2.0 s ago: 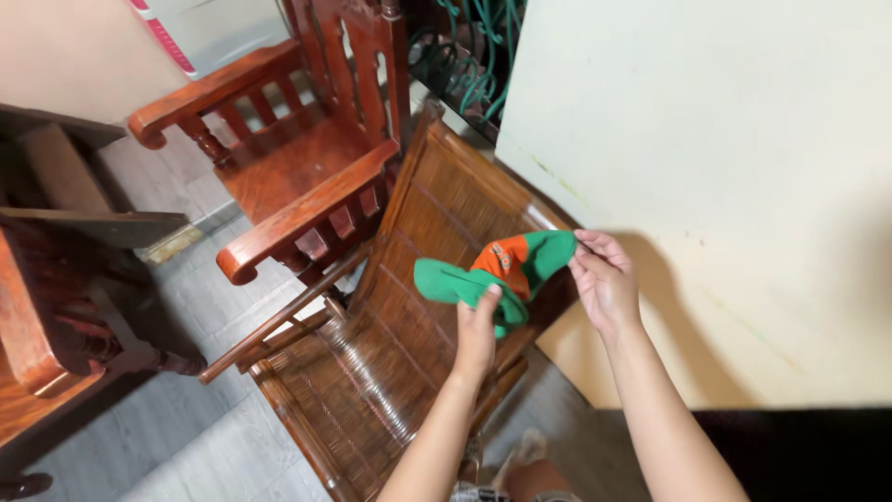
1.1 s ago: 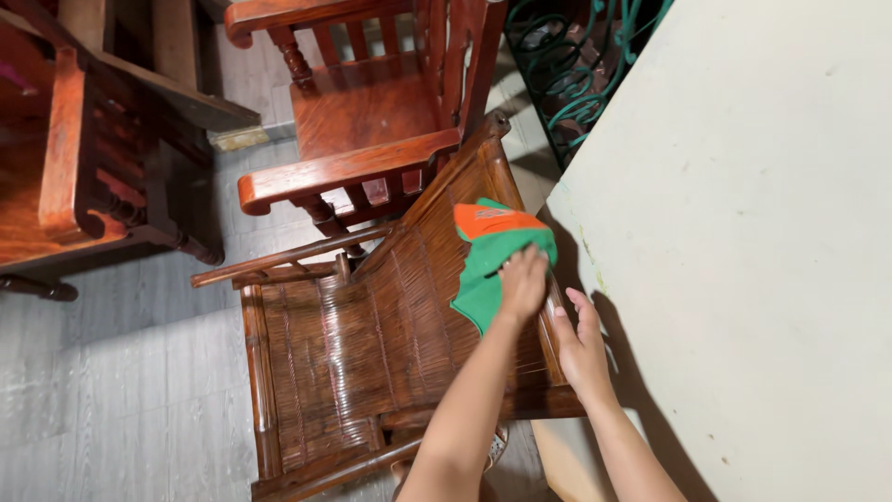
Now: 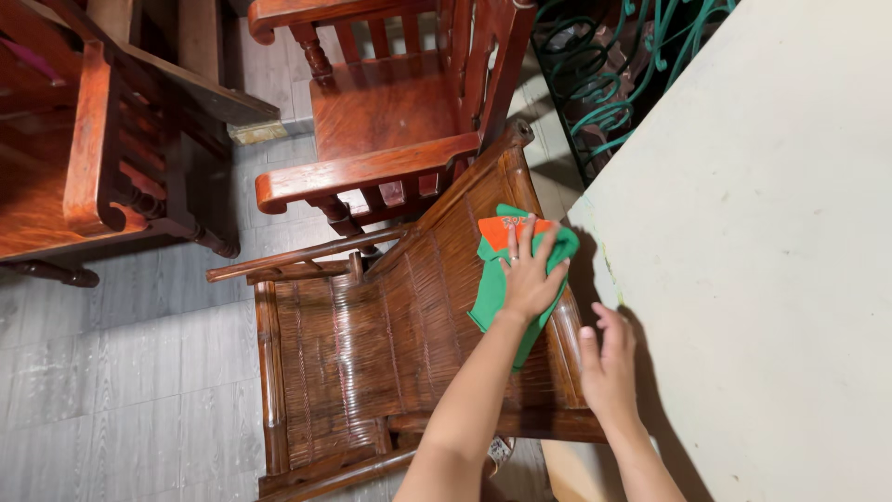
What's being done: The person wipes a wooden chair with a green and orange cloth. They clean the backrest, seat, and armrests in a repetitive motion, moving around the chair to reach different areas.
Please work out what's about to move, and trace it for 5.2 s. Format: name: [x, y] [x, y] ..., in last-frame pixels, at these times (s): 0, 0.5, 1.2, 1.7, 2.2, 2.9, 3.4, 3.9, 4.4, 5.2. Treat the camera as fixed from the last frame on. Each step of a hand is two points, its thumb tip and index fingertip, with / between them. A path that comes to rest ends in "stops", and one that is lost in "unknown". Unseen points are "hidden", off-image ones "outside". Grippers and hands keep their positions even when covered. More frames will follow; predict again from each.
green and orange cloth: [517, 272] [535, 293] [510, 223] [546, 355] [532, 342] [509, 218] [527, 311] [517, 246] [566, 382] [578, 368]
left hand: [567, 265]/[557, 229] [583, 315]/[589, 285] [558, 214]/[553, 182] [598, 392]/[614, 367] [586, 393]/[595, 379] [557, 210]/[552, 176] [566, 328]/[558, 293] [560, 238]/[568, 230] [603, 419]/[606, 392] [633, 415]/[623, 387]
right hand: [586, 331]/[598, 306] [599, 323]/[610, 301] [602, 326]/[614, 303] [651, 353]/[641, 335] [613, 347]/[610, 325] [580, 339]/[593, 311] [574, 336]/[584, 292] [618, 330]/[615, 311] [674, 360]/[654, 345] [655, 377]/[647, 360]

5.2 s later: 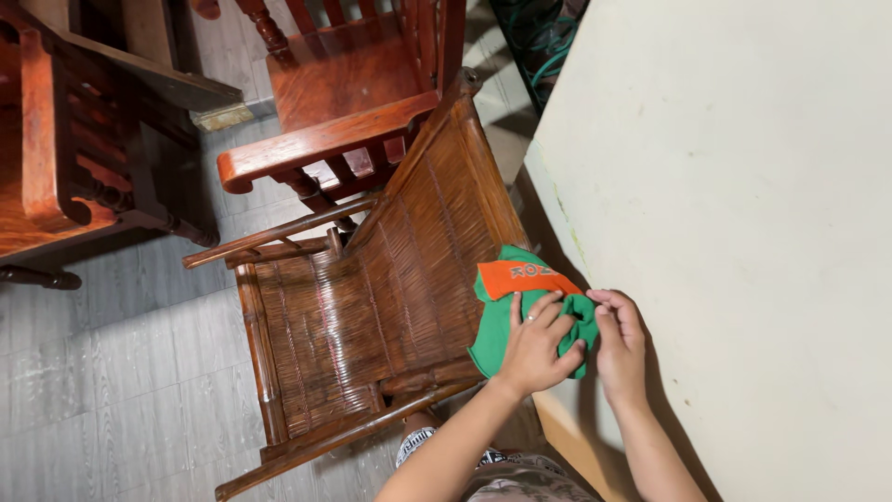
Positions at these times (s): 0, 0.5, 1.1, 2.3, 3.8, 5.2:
green and orange cloth: [531, 310] [501, 239] [478, 209] [475, 173] [478, 271] [447, 183]
left hand: [583, 347]/[574, 324] [530, 209]/[510, 197] [511, 201]/[485, 185] [489, 145]/[477, 115] [532, 290]/[515, 247] [490, 166]/[469, 145]
right hand: [602, 310]/[595, 295] [547, 275]/[555, 250] [511, 258]/[533, 230] [524, 256]/[538, 230] [540, 243]/[551, 222] [528, 252]/[534, 238]

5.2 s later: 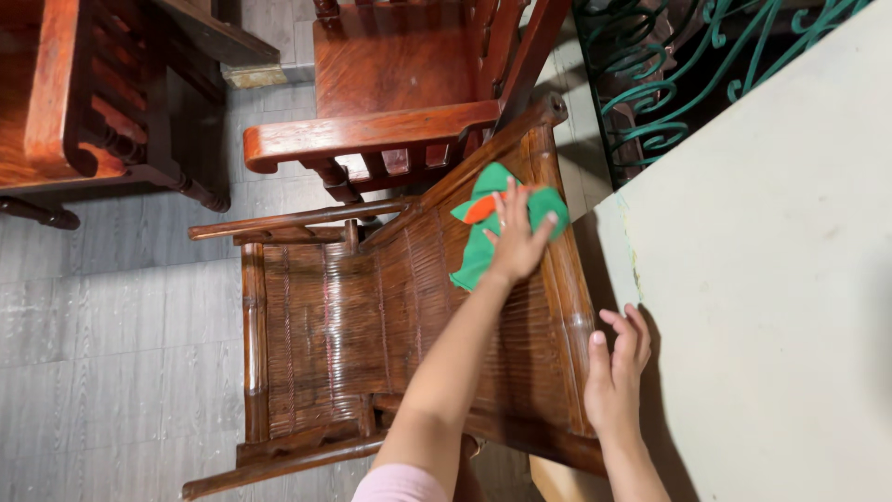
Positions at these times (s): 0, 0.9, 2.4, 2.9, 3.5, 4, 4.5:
green and orange cloth: [502, 223] [463, 307] [525, 394] [515, 349] [507, 313] [483, 289] [477, 240]
left hand: [557, 216]/[533, 184] [496, 274]/[466, 262] [589, 431]/[581, 385] [560, 350]/[547, 313] [548, 308]/[534, 273] [514, 262]/[500, 239] [506, 217]/[501, 193]
right hand: [597, 334]/[603, 315] [589, 327]/[596, 308] [562, 351]/[573, 318] [563, 357]/[576, 322] [548, 345]/[572, 301] [530, 276]/[548, 235] [532, 215]/[559, 189]

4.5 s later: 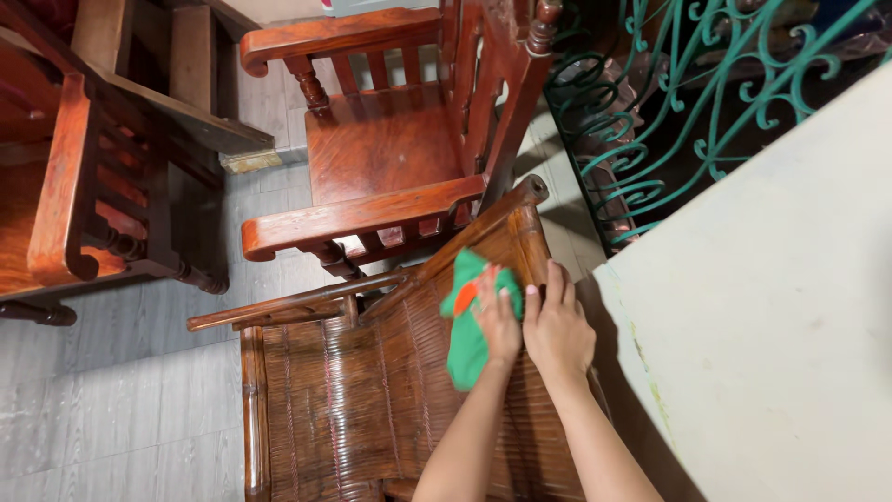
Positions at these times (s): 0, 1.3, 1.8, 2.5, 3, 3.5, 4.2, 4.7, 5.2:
green and orange cloth: [478, 311] [450, 343] [519, 366] [511, 432] [526, 417] [544, 441] [518, 385] [514, 310] [503, 246]
left hand: [504, 287]/[498, 263] [468, 315]/[451, 303] [555, 366]/[539, 331] [545, 423]/[522, 391] [562, 423]/[542, 383] [593, 462]/[567, 411] [551, 379]/[530, 345] [554, 307]/[535, 275] [546, 241]/[521, 214]
right hand: [531, 289]/[553, 262] [525, 254]/[540, 225] [569, 342]/[553, 320] [594, 392]/[590, 356] [605, 393]/[601, 353] [601, 387]/[601, 351] [597, 383]/[596, 340] [563, 356]/[580, 315] [567, 354]/[585, 314]

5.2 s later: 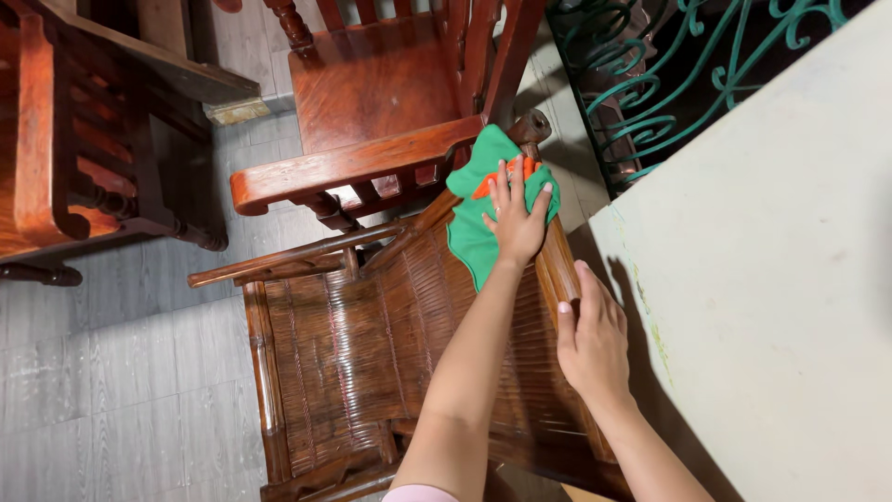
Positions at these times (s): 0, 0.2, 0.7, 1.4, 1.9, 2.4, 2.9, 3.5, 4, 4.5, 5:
green and orange cloth: [498, 198] [469, 234] [533, 434] [549, 382] [514, 268] [514, 215] [526, 288] [537, 287] [517, 238] [546, 422] [558, 397]
left hand: [542, 191]/[516, 163] [500, 209]/[479, 192] [595, 461]/[568, 402] [626, 404]/[606, 344] [578, 271]/[553, 224] [570, 206]/[539, 160] [588, 289]/[542, 236] [593, 298]/[554, 241] [571, 236]/[531, 195] [613, 464]/[594, 396] [603, 455]/[614, 398]
right hand: [564, 305]/[583, 263] [570, 303]/[590, 263] [606, 304]/[623, 269] [649, 387]/[694, 345] [616, 381]/[650, 343] [582, 350]/[598, 313] [592, 355]/[619, 322] [589, 353]/[607, 315] [595, 346]/[613, 314] [640, 346]/[639, 320] [739, 463]/[700, 435]

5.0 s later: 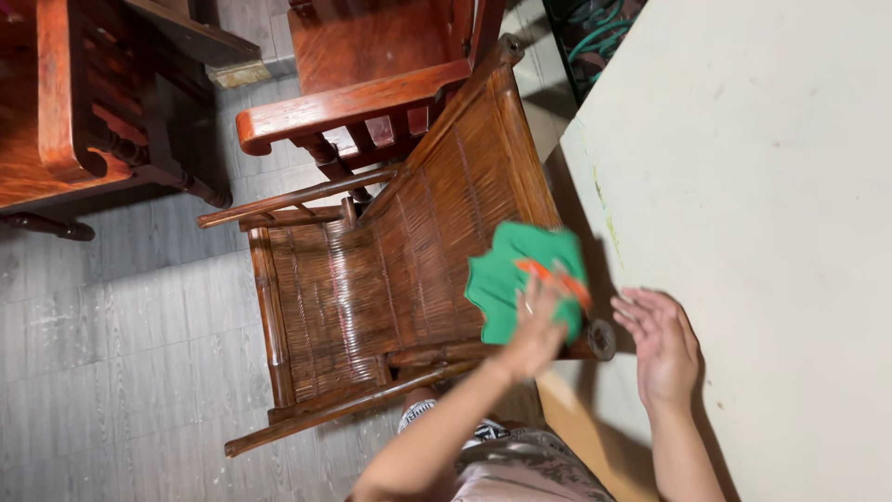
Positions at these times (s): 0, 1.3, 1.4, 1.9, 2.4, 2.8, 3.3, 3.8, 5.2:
green and orange cloth: [525, 282] [539, 285] [535, 283] [523, 287] [500, 162] [484, 119] [481, 72] [490, 69] [471, 241]
left hand: [563, 327]/[573, 279] [586, 328]/[582, 277] [591, 318]/[579, 273] [571, 316]/[574, 285] [550, 166]/[538, 127] [505, 116]/[496, 83] [526, 82]/[516, 65] [525, 93]/[522, 50] [497, 248]/[476, 211]
right hand: [669, 309]/[641, 294] [646, 314]/[630, 293] [646, 312]/[626, 291] [595, 250]/[590, 236] [535, 255]/[569, 222] [524, 197]/[530, 140] [502, 193]/[524, 147] [504, 206]/[523, 149] [510, 170]/[540, 138]

